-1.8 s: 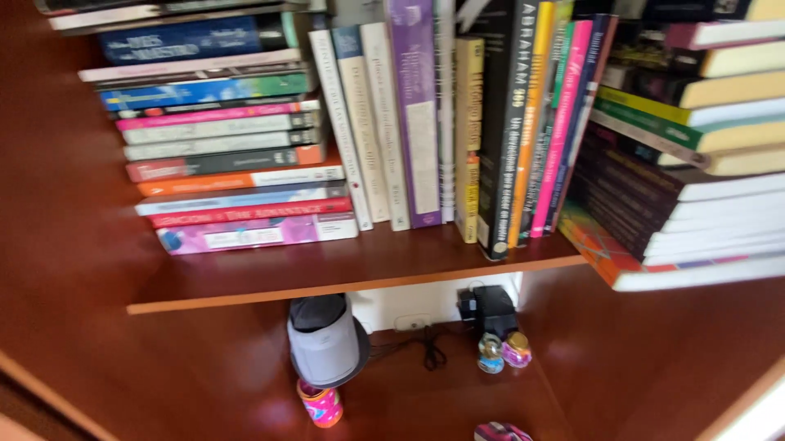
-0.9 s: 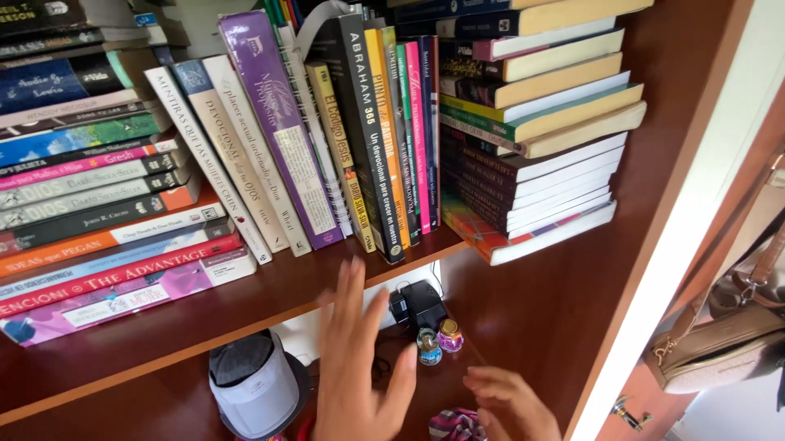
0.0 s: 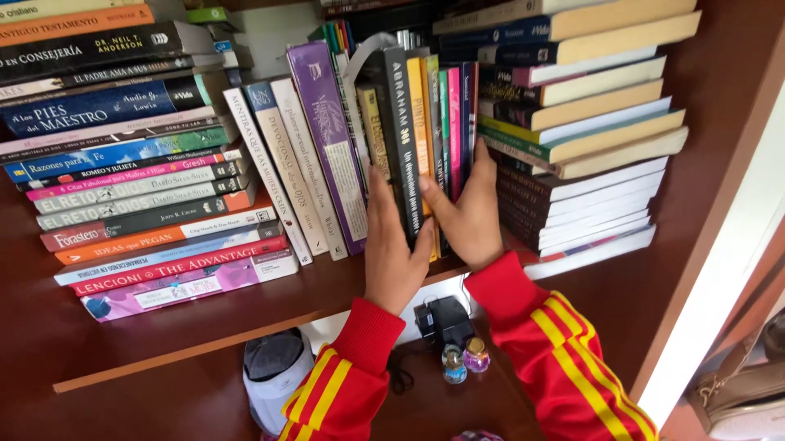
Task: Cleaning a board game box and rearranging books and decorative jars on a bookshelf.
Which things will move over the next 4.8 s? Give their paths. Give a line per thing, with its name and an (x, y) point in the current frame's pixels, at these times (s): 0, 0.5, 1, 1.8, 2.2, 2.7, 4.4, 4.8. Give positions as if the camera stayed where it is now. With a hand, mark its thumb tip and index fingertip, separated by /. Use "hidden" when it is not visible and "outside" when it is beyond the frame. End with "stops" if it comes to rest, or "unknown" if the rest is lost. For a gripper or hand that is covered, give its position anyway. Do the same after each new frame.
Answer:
bunch of books: (442, 141) (444, 136) (426, 146) (425, 161) (441, 192) (462, 201) outside (461, 435)
left hand: (429, 221)/(377, 167) (423, 223)/(372, 171) (415, 236)/(384, 182) (417, 258)/(383, 189) (398, 238)/(396, 188) (405, 239)/(412, 185) outside outside
right hand: (424, 181)/(477, 133) (418, 191)/(491, 133) (406, 203)/(449, 149) (414, 221)/(468, 162) (431, 251)/(507, 178) (443, 251)/(526, 159) unknown

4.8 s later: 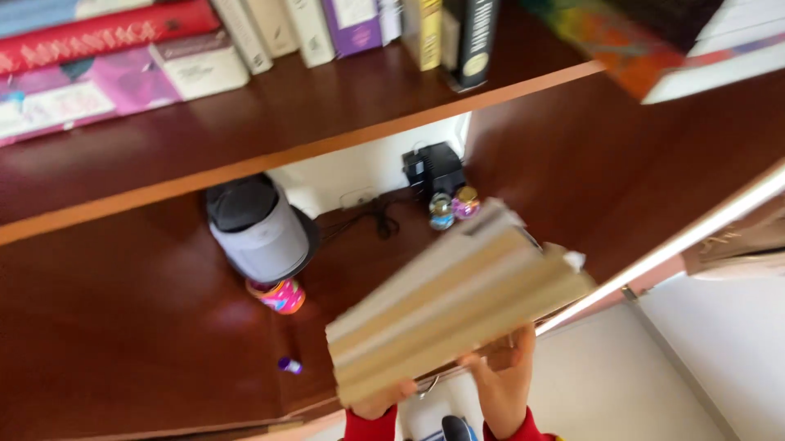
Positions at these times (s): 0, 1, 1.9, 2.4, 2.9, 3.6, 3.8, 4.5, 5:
bunch of books: (454, 306) (412, 375) (423, 386) (404, 365) (387, 336) (380, 326) (380, 329) (353, 329) (341, 330)
left hand: (402, 391)/(397, 360) outside/(403, 412) (396, 411)/(386, 379) (397, 383)/(367, 357) (384, 349)/(357, 340) (405, 400)/(364, 366) (405, 396)/(364, 370) (317, 374)/(287, 358) (311, 376)/(298, 365)
right hand: (463, 354)/(494, 320) (428, 343)/(391, 349) (486, 342)/(474, 331) (426, 361)/(432, 321) (405, 332)/(420, 315) (423, 386)/(430, 329) (424, 388)/(428, 333) (387, 342)/(393, 320) (368, 343)/(379, 315)

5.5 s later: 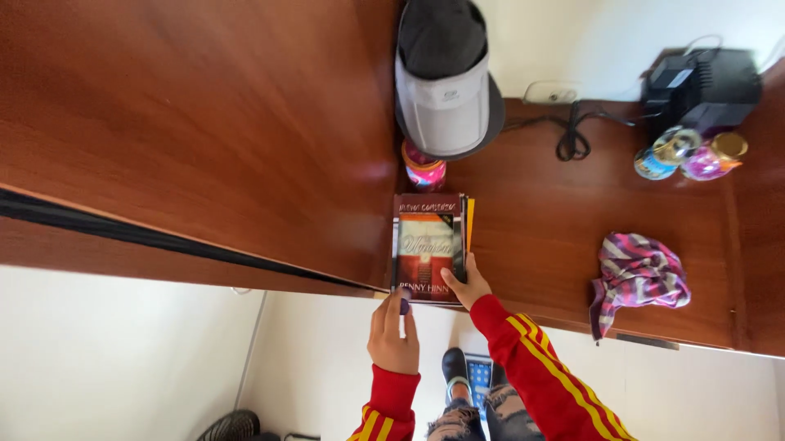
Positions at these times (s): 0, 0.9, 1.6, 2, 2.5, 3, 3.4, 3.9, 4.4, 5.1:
bunch of books: (430, 247) (401, 257) stops
small purple sand timer: (404, 303) (712, 326) hidden hidden hidden hidden hidden hidden hidden hidden
left hand: (408, 309)/(401, 290) (529, 322)/(517, 285) unknown
right hand: (444, 272)/(471, 252) (665, 316)/(686, 321) unknown

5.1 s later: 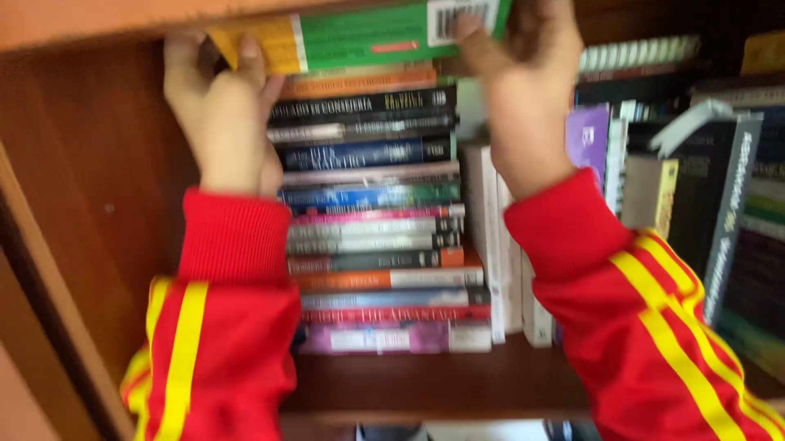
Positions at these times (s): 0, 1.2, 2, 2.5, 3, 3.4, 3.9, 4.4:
colorful Cranium box lid: (356, 37) outside outside outside outside outside outside outside
left hand: (249, 49)/(214, 21) outside outside outside outside outside outside outside
right hand: (467, 26)/outside outside outside outside outside outside outside outside

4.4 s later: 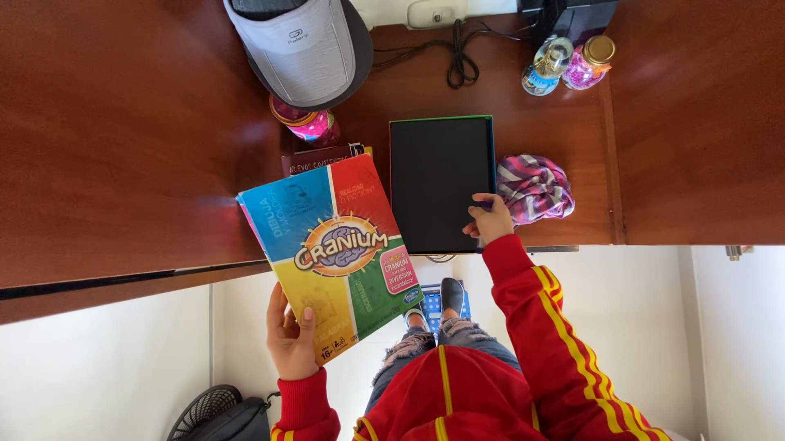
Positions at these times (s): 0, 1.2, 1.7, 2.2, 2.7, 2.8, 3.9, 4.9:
small purple sand timer: (483, 205) hidden hidden (469, 203) (439, 217) (439, 221) (456, 213) (428, 182)
colorful Cranium box lid: (334, 251) (299, 259) (290, 263) (290, 259) (290, 260) (291, 262) (286, 262) (284, 261)
folded black game board: (440, 185) (405, 167) (350, 166) stops
left hand: (310, 309)/(281, 285) (298, 331)/(240, 305) (298, 325)/(246, 298) stops
right hand: (473, 209)/(476, 198) (424, 176)/(426, 156) (379, 212)/(405, 179) (465, 196)/(478, 181) (451, 215)/(462, 203) (450, 222)/(458, 207) (459, 208)/(461, 192) (450, 187)/(446, 183)

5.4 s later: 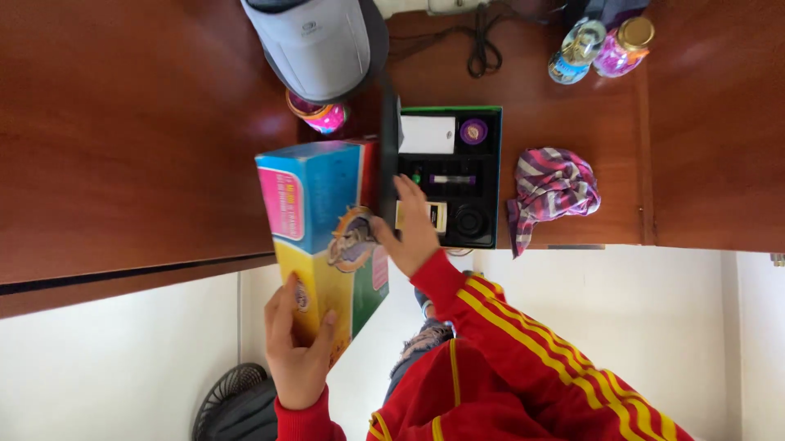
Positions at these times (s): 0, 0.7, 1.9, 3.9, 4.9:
colorful Cranium box lid: (331, 245) (438, 198) (464, 195) hidden hidden
left hand: (326, 315)/(290, 278) (383, 235)/(375, 209) (419, 227)/(405, 206) outside unknown
right hand: (377, 221)/(398, 180) (503, 235)/(496, 223) (511, 214)/(513, 209) unknown

